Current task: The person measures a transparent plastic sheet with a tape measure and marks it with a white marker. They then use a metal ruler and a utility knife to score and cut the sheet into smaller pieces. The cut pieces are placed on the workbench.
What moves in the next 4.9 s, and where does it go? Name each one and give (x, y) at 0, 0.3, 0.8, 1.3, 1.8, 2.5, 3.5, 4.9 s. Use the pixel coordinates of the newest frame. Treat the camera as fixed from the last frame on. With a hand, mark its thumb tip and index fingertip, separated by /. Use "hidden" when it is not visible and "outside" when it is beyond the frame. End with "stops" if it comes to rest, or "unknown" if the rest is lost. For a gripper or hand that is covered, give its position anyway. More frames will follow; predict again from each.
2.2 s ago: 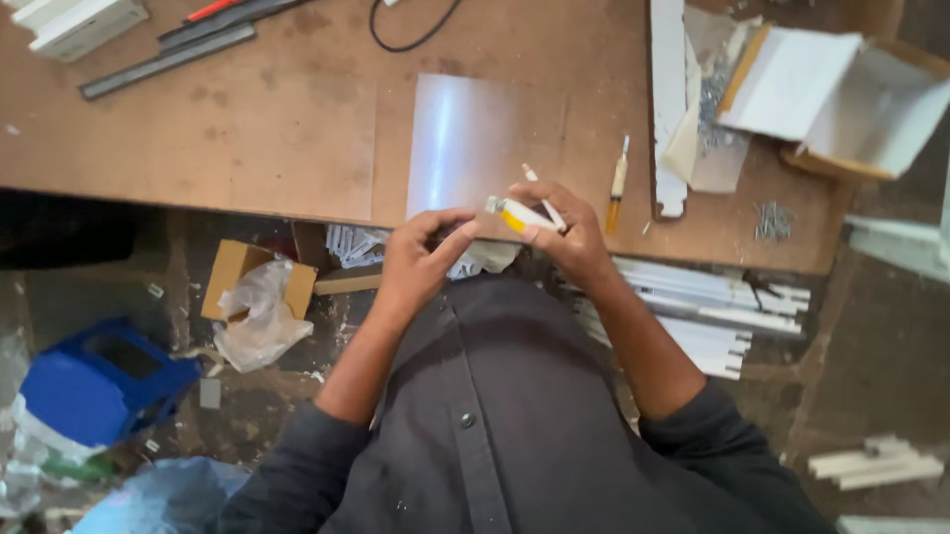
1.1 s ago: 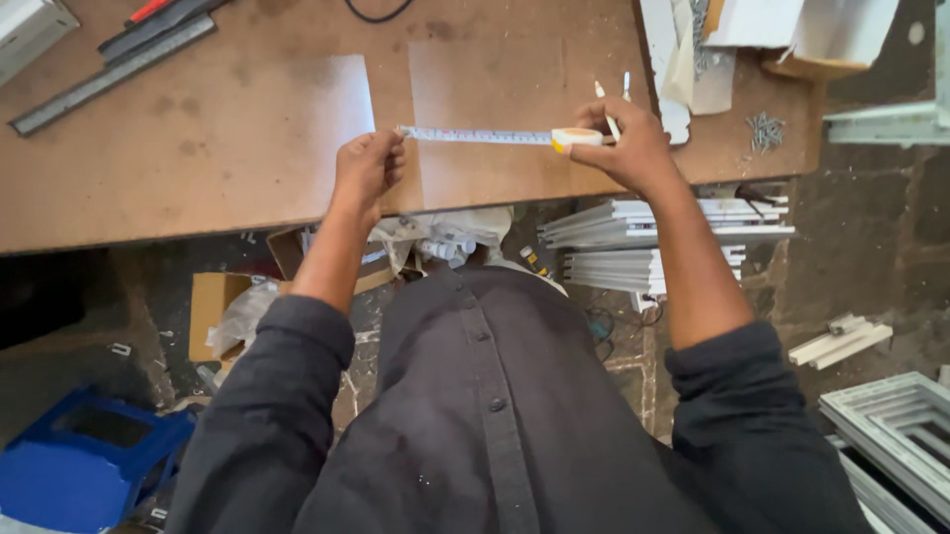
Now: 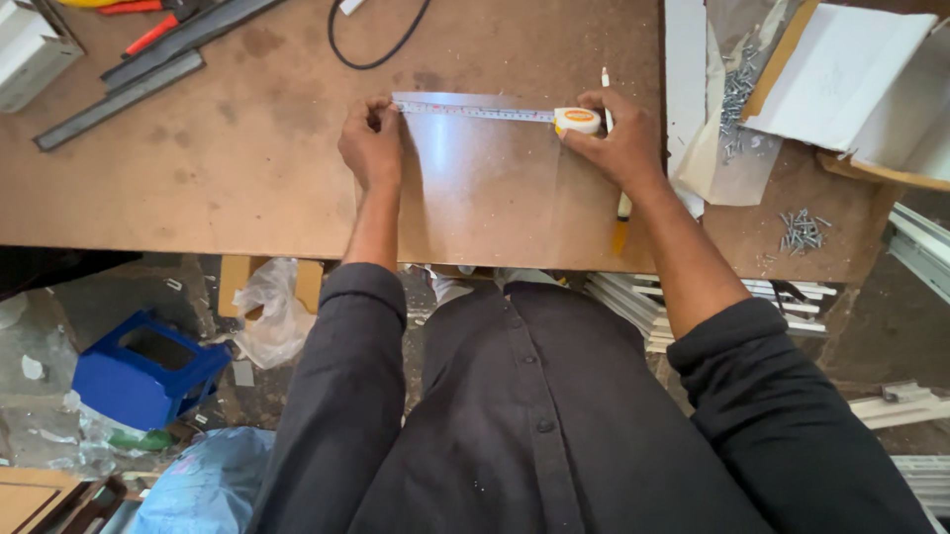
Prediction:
white and yellow tape measure: (576, 122) (590, 124) (595, 118) (591, 111) (593, 114) (591, 118) stops
white marker pencil: (607, 99) (619, 105) (625, 101) (616, 84) (635, 111) (534, 122) (623, 117) (522, 102)
left hand: (392, 104)/(385, 101) (394, 104)/(388, 98) (411, 100)/(399, 99) (412, 101)/(397, 99) (412, 105)/(401, 95) (412, 111)/(406, 109) (420, 120)/(411, 115) (420, 123)/(412, 119)
right hand: (565, 134)/(583, 103) (579, 132)/(595, 111) (584, 122)/(602, 106) (582, 119)/(600, 95) (605, 132)/(611, 97) (517, 121)/(519, 113) (586, 130)/(609, 110) (510, 96)/(505, 102)

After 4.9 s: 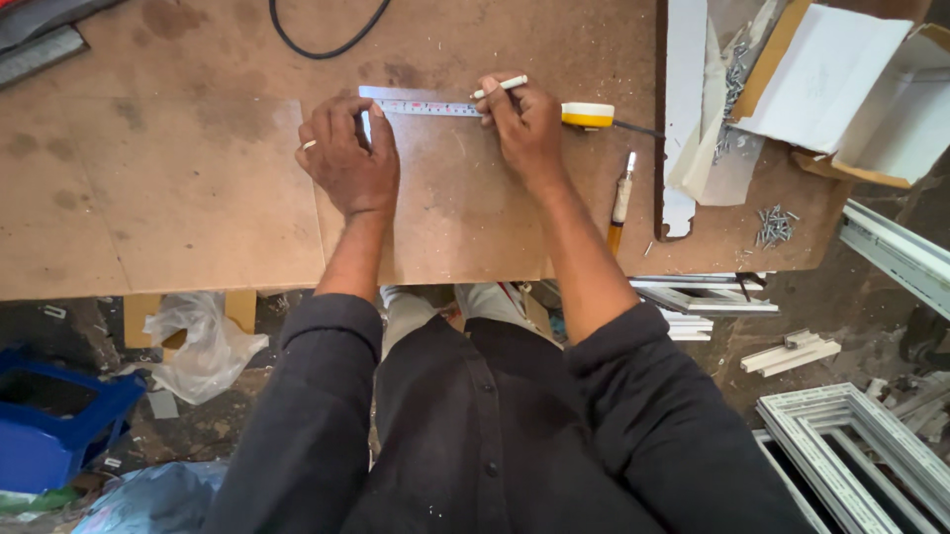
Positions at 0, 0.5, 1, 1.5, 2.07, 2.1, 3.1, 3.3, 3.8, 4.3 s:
white and yellow tape measure: (588, 114) (587, 114) (589, 114) (590, 115) (583, 119) (584, 119) (583, 279) (581, 280) (561, 274) (574, 280)
white marker pencil: (500, 88) (498, 91) (500, 90) (522, 80) (610, 104) (611, 104) (608, 269) (605, 267) (588, 258) (599, 253)
left hand: (376, 110)/(367, 106) (377, 111)/(368, 106) (378, 110)/(369, 105) (378, 110)/(369, 105) (377, 108)/(375, 95) (377, 108)/(375, 95) (373, 254)/(366, 252) (380, 259)/(373, 253) (388, 270)/(376, 266) (385, 271)/(375, 268)
right hand: (487, 80)/(480, 86) (485, 89)/(484, 96) (487, 88)/(485, 93) (508, 75)/(501, 62) (564, 121)/(591, 102) (565, 121)/(591, 102) (568, 282)/(590, 270) (565, 281)/(588, 267) (546, 278)/(574, 258) (558, 281)/(582, 265)

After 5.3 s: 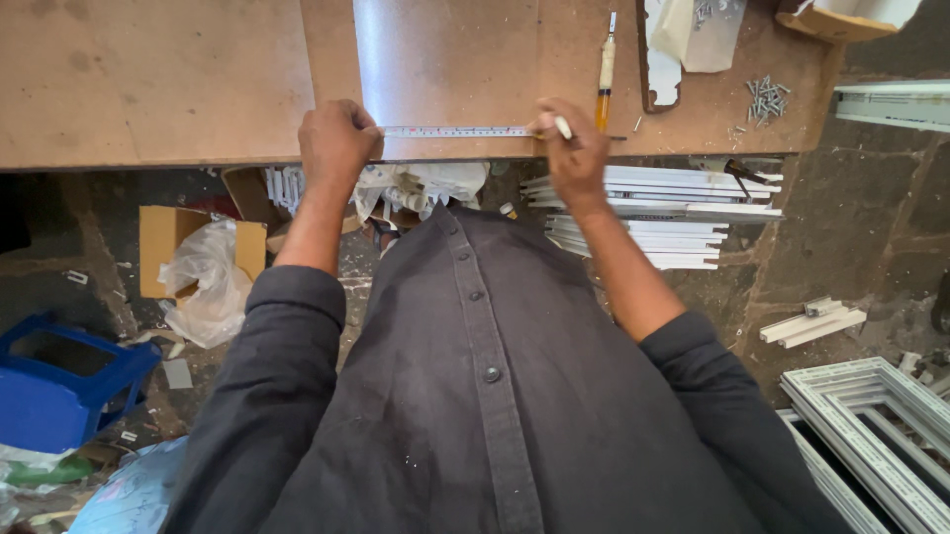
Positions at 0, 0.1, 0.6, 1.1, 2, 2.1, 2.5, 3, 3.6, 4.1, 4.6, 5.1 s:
white and yellow tape measure: (549, 131) (562, 131) (555, 130) (554, 130) (557, 131) (563, 129) (548, 136) (553, 134) (506, 95) outside outside outside
white marker pencil: (561, 125) (519, 123) (477, 117) (475, 117) (492, 103) (526, 102) (557, 116) (563, 109) (516, 69) outside (589, 15) (524, 157)
left hand: (376, 131)/(368, 131) (373, 130)/(366, 130) (376, 128)/(362, 129) (374, 131)/(363, 133) (372, 130)/(363, 131) (371, 128)/(364, 126) (377, 133)/(372, 126) (379, 137)/(378, 117) (470, 131)/(449, 90) (426, 215)/(409, 199) (437, 201)/(424, 184) (404, 163)/(393, 164)
right hand: (543, 119)/(541, 104) (510, 121)/(501, 111) (464, 108)/(460, 114) (464, 112)/(461, 115) (483, 95)/(472, 91) (505, 94)/(500, 82) (540, 150)/(547, 120) (549, 144)/(555, 119) (516, 113)/(513, 77) outside (567, 39)/(575, 3) (509, 166)/(510, 146)

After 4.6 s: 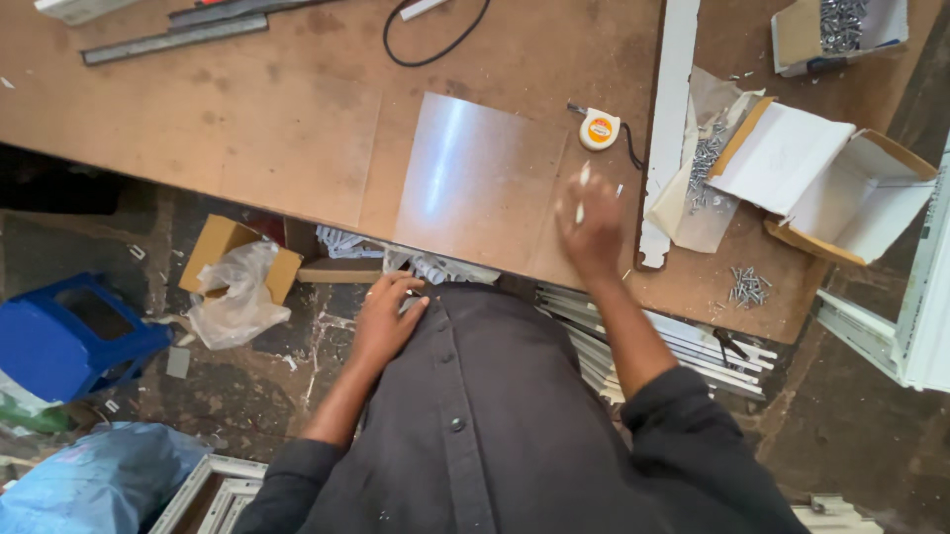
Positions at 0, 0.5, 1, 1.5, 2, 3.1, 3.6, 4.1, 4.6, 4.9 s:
white marker pencil: (582, 194) (502, 288) (488, 406) (465, 482) (476, 455) (454, 348) (546, 399) (526, 415) (480, 395) (456, 321)
metal ruler: (175, 40) (175, 40) (175, 40) (171, 58) (203, 87) (454, 240) (588, 309) (569, 306) (533, 280) (476, 222)
transparent plastic sheet: (478, 184) (478, 184) (478, 184) (478, 184) (478, 184) (478, 184) (468, 205) (472, 203) (472, 200) (465, 196)
left hand: (423, 301)/(417, 284) (404, 265)/(397, 262) (164, 78)/(157, 49) (145, 76)/(135, 49) (163, 122)/(161, 122) (415, 262)/(417, 240) (443, 272)/(439, 210) (452, 264)/(444, 201) (441, 256)/(435, 205) (441, 238)/(437, 189)
right hand: (562, 206)/(572, 183) (488, 290)/(492, 276) (476, 398)/(487, 390) (454, 464)/(467, 457) (464, 441)/(477, 435) (438, 344)/(437, 333) (542, 396)/(540, 388) (520, 413)/(518, 396) (474, 390)/(474, 379) (445, 311)/(447, 303)

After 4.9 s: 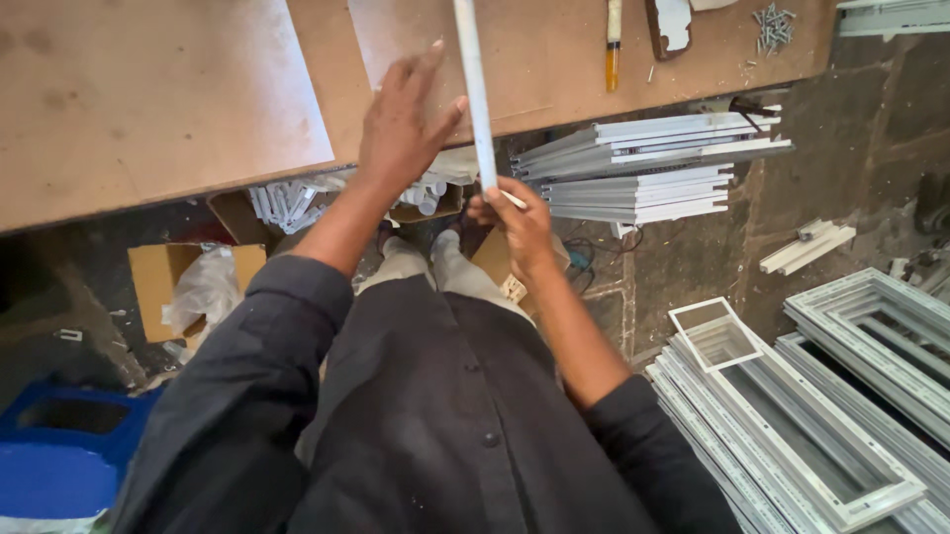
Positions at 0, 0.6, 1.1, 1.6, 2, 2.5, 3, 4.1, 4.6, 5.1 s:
white marker pencil: (508, 197) (506, 226) (544, 137) (529, 57) (527, 57) stops
metal ruler: (473, 74) (446, 38) (427, 54) (408, 43) (427, 39) (448, 34) (454, 37) (453, 40) (455, 41) (450, 21)
left hand: (461, 101)/(431, 35) (463, 68)/(454, 15) (437, 54)/(418, 5) (420, 51)/(405, 14) (427, 57)/(401, 3) (458, 68)/outside (460, 81)/(437, 4) (462, 87)/(436, 11) (457, 87)/(437, 9) (466, 84)/(439, 12)
right hand: (492, 192)/(486, 184) (496, 224)/(484, 215) (531, 137)/(528, 126) (516, 92)/(518, 57) stops

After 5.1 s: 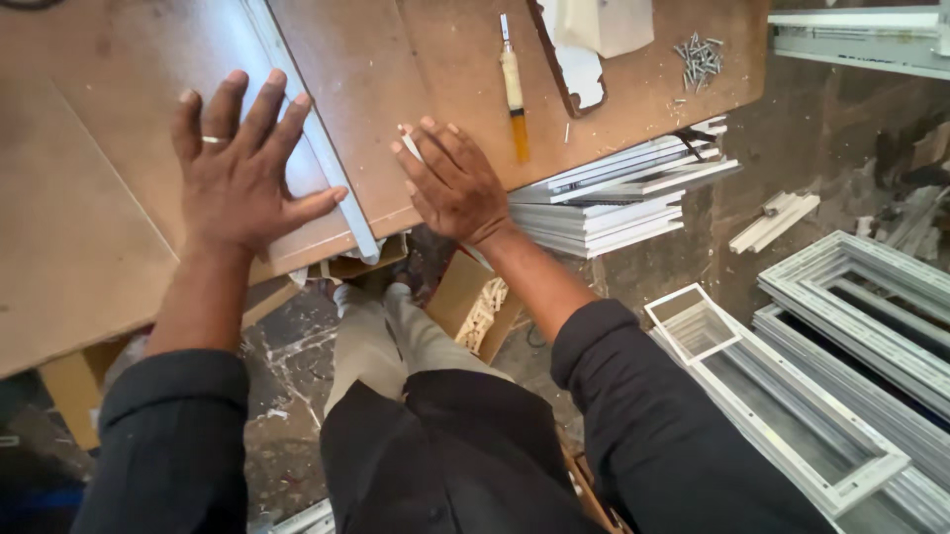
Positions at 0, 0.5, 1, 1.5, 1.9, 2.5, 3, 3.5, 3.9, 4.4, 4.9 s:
white marker pencil: (411, 147) (410, 142) (392, 127) (392, 121) (393, 122) (391, 120) (391, 119) (392, 118) (391, 119) (393, 122) (396, 129)
metal ruler: (309, 119) (299, 100) (292, 88) (284, 86) (288, 88) (285, 90) (286, 87) (285, 90) (286, 89) (287, 92) (291, 102)
left hand: (343, 189)/(296, 106) (344, 184)/(295, 92) (342, 184)/(294, 87) (330, 177)/(278, 74) (332, 179)/(280, 75) (333, 178)/(278, 73) (331, 177)/(276, 72) (332, 178)/(277, 73) (332, 178)/(278, 76) stops
right hand: (414, 181)/(400, 142) (409, 178)/(393, 138) (408, 171)/(395, 124) (400, 166)/(381, 125) (404, 166)/(385, 124) (401, 166)/(384, 122) (401, 165)/(384, 123) (402, 167)/(385, 125) (400, 167)/(382, 124) (400, 169)/(385, 126) (403, 177)/(387, 132)

